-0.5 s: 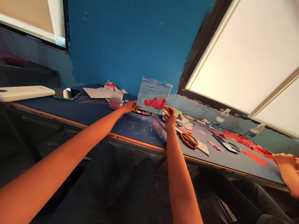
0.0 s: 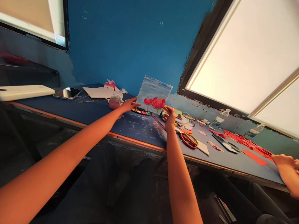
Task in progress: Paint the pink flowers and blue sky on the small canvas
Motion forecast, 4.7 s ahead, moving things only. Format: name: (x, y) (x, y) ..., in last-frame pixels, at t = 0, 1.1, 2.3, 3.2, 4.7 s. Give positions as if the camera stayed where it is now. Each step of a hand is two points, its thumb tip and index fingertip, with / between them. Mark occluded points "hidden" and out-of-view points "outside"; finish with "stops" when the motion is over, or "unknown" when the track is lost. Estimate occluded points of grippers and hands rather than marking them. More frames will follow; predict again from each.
small canvas with pink flowers and blue sky: (154, 95) (154, 96) (150, 101) (155, 95) (139, 120)
left hand: (140, 105)/(138, 97) (142, 106)/(138, 98) (141, 103)/(136, 109) (139, 98)/(140, 98) (131, 117)/(127, 112)

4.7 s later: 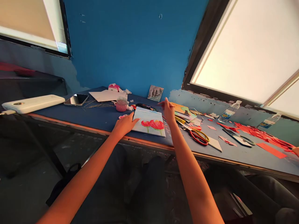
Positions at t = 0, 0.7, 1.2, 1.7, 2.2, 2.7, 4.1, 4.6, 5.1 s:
thin red paintbrush: hidden (124, 97) (137, 102) (133, 111) (134, 111) (138, 108) (159, 113) stops
left hand: (139, 118)/(134, 113) (135, 119)/(132, 117) (127, 118)/(121, 114) (128, 120)/(122, 120) (124, 118)/(122, 119) (118, 117)/(120, 114) (123, 118)/(122, 118) stops

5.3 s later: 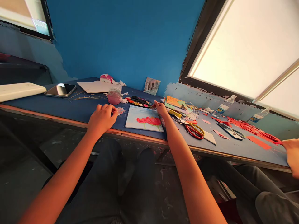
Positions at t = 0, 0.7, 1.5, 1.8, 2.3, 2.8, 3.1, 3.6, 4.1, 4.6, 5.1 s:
thin red paintbrush: (155, 105) (156, 105) (156, 105) (156, 105) (156, 105) (156, 104) (164, 109) (161, 125) (155, 123) stops
left hand: (117, 111)/(115, 112) (116, 111)/(115, 112) (117, 111)/(116, 112) (117, 111)/(116, 112) (117, 111)/(116, 112) (118, 112)/(116, 112) (129, 122)/(125, 114) (130, 127)/(125, 118) stops
right hand: (153, 98)/(152, 106) (156, 100)/(152, 107) (155, 99)/(152, 107) (155, 99)/(152, 107) (155, 99)/(152, 107) (156, 94)/(155, 105) (166, 94)/(158, 108) (152, 111)/(151, 127) (146, 114)/(151, 128) stops

